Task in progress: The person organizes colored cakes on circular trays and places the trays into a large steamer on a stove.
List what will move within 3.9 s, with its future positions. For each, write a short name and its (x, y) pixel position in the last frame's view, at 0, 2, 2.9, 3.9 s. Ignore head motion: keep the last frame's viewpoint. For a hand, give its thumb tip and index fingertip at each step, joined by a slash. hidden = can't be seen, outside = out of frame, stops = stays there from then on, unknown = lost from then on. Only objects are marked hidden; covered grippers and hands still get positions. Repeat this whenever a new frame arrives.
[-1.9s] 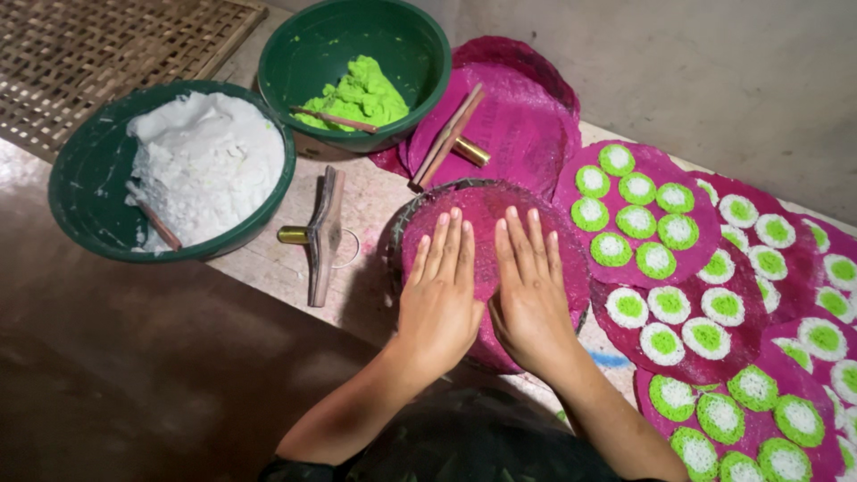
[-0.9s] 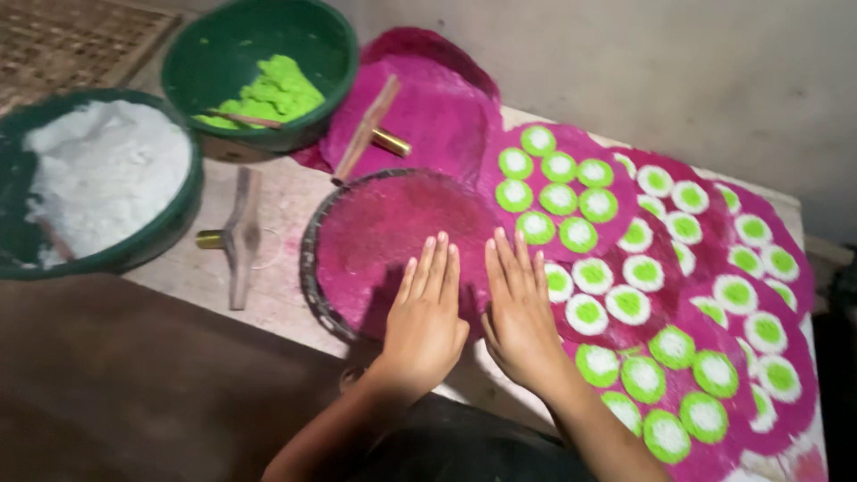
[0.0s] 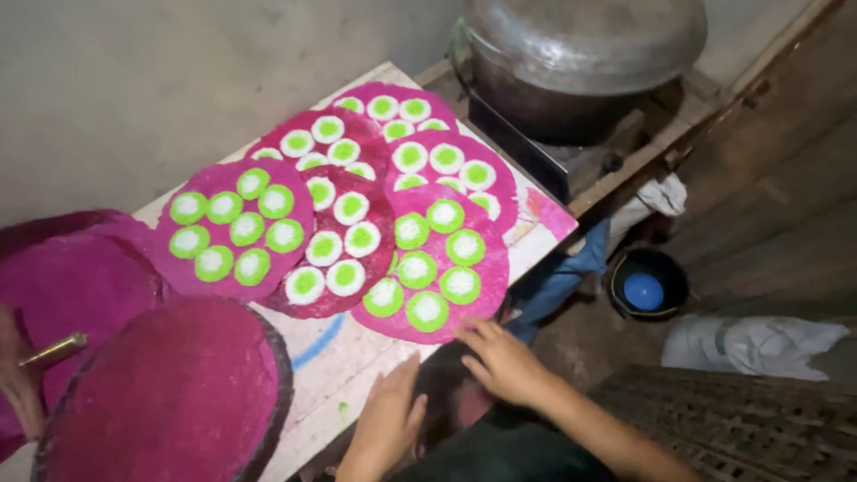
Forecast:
large metal steamer lid: (585, 37) outside (711, 54) outside
left hand: (419, 402)/(410, 359) (569, 247)/(548, 222) (590, 229)/(567, 203) (520, 171)/(512, 148)
right hand: (468, 357)/(459, 324) outside (766, 21)/(758, 17) (845, 84)/(836, 86)

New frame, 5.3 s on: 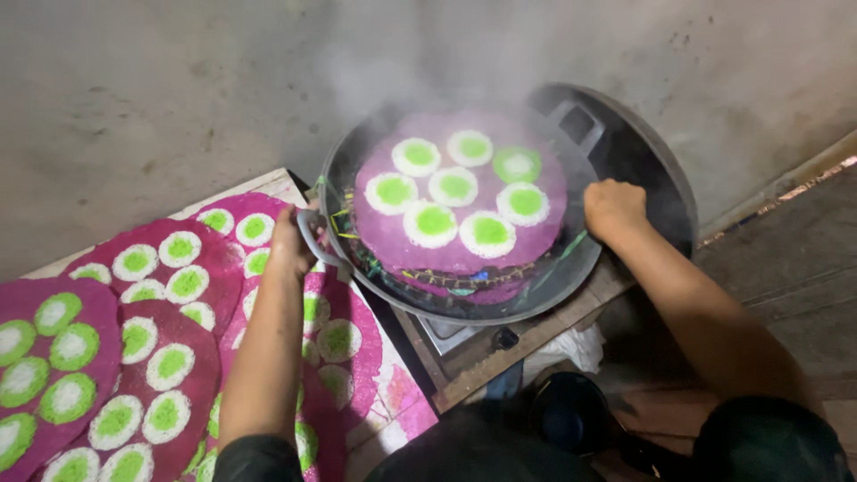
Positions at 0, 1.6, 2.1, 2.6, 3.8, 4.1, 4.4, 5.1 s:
dark steamer basket with green string handles: (453, 254) (508, 187) (324, 335) outside hidden hidden hidden outside
pink liner with eight cakes, one green-rimmed: (457, 191) (464, 115) (243, 266) outside hidden hidden outside outside
right hand: (598, 207)/(599, 205) (553, 94)/(543, 73) unknown

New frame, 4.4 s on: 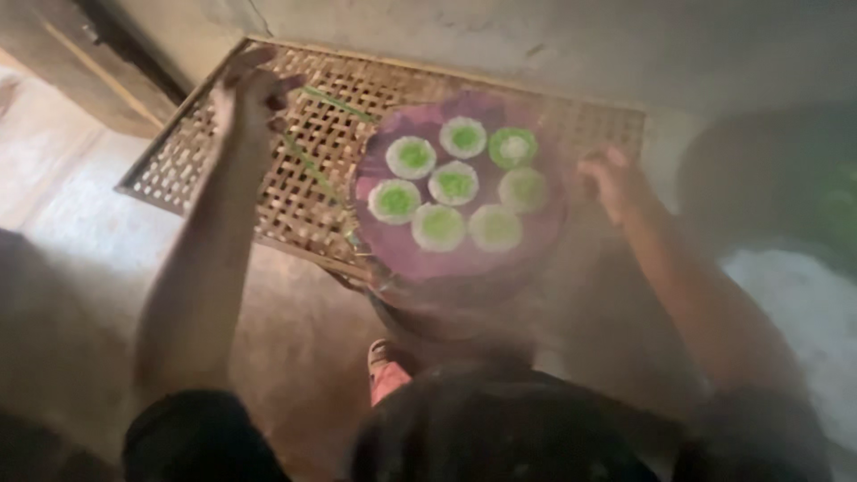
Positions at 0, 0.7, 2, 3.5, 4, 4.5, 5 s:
pink liner with eight cakes, one green-rimmed: (455, 185) (474, 208) (363, 129) (263, 128) stops
round dark woven rack: hidden hidden hidden (483, 197) (588, 158) outside (752, 226)
left hand: (273, 78)/(273, 51) (295, 189)/(265, 166) (265, 90)/(265, 82) (420, 180)/(418, 169) (455, 141)/(464, 127) (381, 200)/(381, 185) (338, 213)/(341, 203)
right hand: (586, 166)/(587, 160) (646, 257)/(653, 254) (403, 76)/(414, 83) (608, 264)/(608, 281) (753, 261)/(747, 263) outside (561, 161)/(586, 150)

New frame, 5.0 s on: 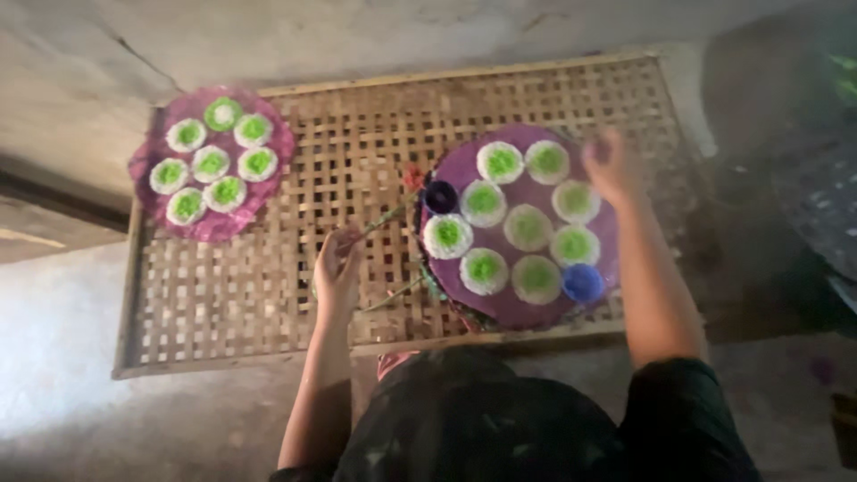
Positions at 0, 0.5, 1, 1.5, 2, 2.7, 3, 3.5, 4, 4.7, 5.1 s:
pink liner with nine cakes: (525, 226) (525, 226) (525, 226) (525, 226) (503, 232) (216, 220) (195, 212) (206, 231) stops
round dark woven rack: hidden hidden hidden hidden hidden (474, 228) (474, 228) (474, 228) (502, 225) outside (822, 187)
small purple cup: (599, 150) (413, 181) (554, 289) (615, 286) (663, 283) stops
small dark purple cup: (441, 197) (419, 191) (551, 288) hidden hidden hidden hidden hidden hidden hidden hidden
small blue cup: (581, 283) (581, 283) (548, 290) hidden hidden hidden hidden hidden hidden hidden hidden
small dark blue cup: hidden hidden hidden hidden hidden hidden hidden hidden hidden (546, 138) (524, 149)
left hand: (358, 249)/(356, 237) (338, 250)/(339, 241) (361, 234)/(364, 226) (410, 209)/(402, 187) (415, 190)/(409, 181) (119, 230)/(116, 224) (116, 234)/(101, 227) (370, 232)/(374, 212) (402, 209)/(404, 201) (438, 216)/(438, 199) (450, 246)/(430, 204)
right hand: (579, 151)/(598, 135) (408, 201)/(401, 165) (535, 301)/(557, 269) (638, 260)/(664, 245) (597, 226)/(605, 226) (275, 158)/(282, 153) (284, 207)/(281, 185) (579, 234)/(599, 226) (609, 226)/(613, 224) outside (509, 165)/(540, 126)

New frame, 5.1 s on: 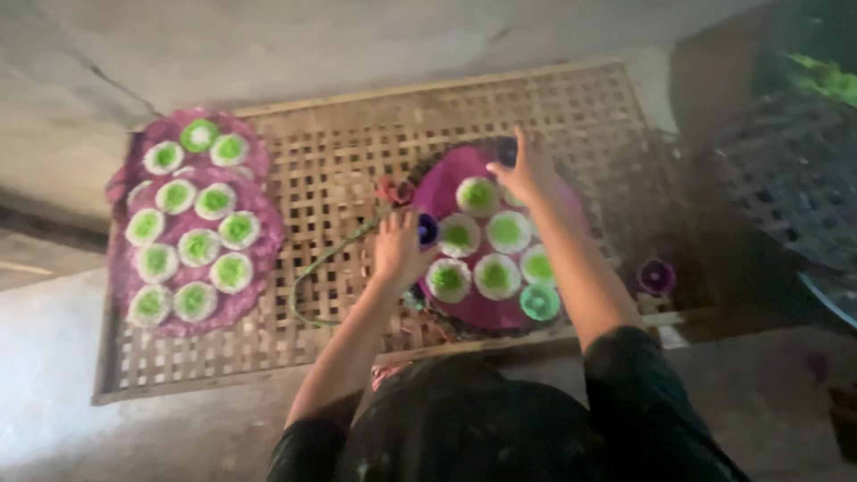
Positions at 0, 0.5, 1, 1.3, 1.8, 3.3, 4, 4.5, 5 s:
bright pink liner with eight cakes: (503, 234) (503, 234) (503, 234) (503, 234) (503, 234) (168, 294) (193, 298) stops
round woven rack with green straps: hidden hidden hidden hidden hidden (486, 238) (486, 238) (473, 229) (691, 189)
small dark blue cup: (506, 151) (522, 265) (519, 288) (635, 275) hidden hidden (709, 305) stops
small indigo cup: (423, 229) (380, 228) (507, 286) (626, 274) hidden hidden hidden hidden hidden
small mint green cup: (540, 301) (540, 301) (498, 291) hidden hidden hidden hidden hidden hidden
left hand: (437, 251)/(415, 209) (392, 245)/(376, 200) (481, 298)/(509, 244) (537, 314)/(541, 247) (415, 246)/(407, 228) (74, 342)/(55, 344) (373, 241)/(368, 208) (376, 238)/(369, 219) (507, 180)/(526, 156)
right hand: (492, 168)/(521, 128) (517, 276)/(533, 240) (506, 307)/(532, 269) (612, 287)/(645, 261) (659, 263)/(678, 251) (276, 250)/(281, 214) (538, 255)/(550, 240) (563, 268)/(577, 264) (787, 295)/(789, 295)

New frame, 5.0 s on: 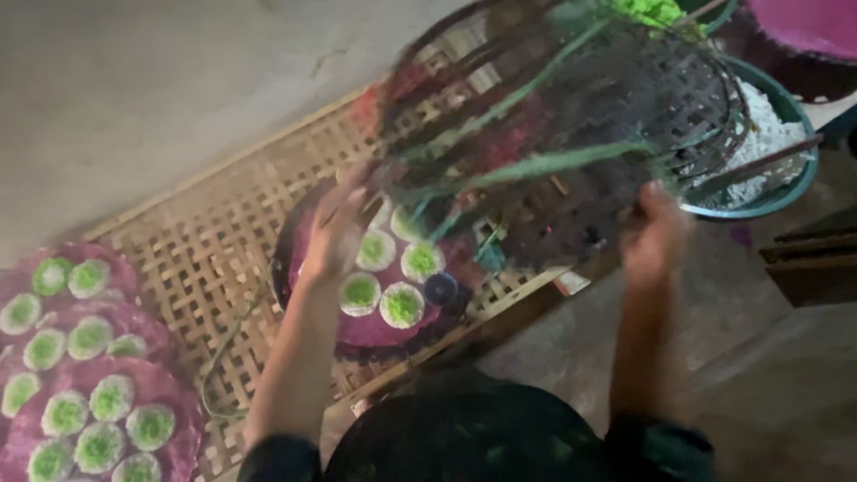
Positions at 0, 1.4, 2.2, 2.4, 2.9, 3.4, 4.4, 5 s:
magenta liner with eight cakes: (379, 268) (379, 268) (379, 268) (379, 268) (379, 268) (426, 258) (251, 275) (152, 273)
round woven rack with green straps: (529, 134) (636, 95) (636, 95) (636, 95) (636, 95) (636, 95) hidden hidden
small navy cup: (441, 288) (441, 288) (573, 204) (580, 209) (577, 240) (577, 240) hidden hidden
small dark cup: hidden (319, 313) (578, 198) (583, 204) hidden hidden hidden hidden
left hand: (351, 199)/(363, 167) (269, 322)/(267, 313) (335, 279)/(333, 264) (342, 281)/(337, 268) (348, 279)/(336, 262) (349, 271)/(345, 267) (174, 313)/(156, 286) (204, 328)/(184, 313)
right hand: (647, 191)/(648, 191) (355, 328)/(317, 300) (560, 217)/(586, 182) (559, 221)/(592, 182) (520, 225)/(525, 205) (513, 237)/(518, 219) (331, 203)/(332, 197) (369, 240)/(368, 219)

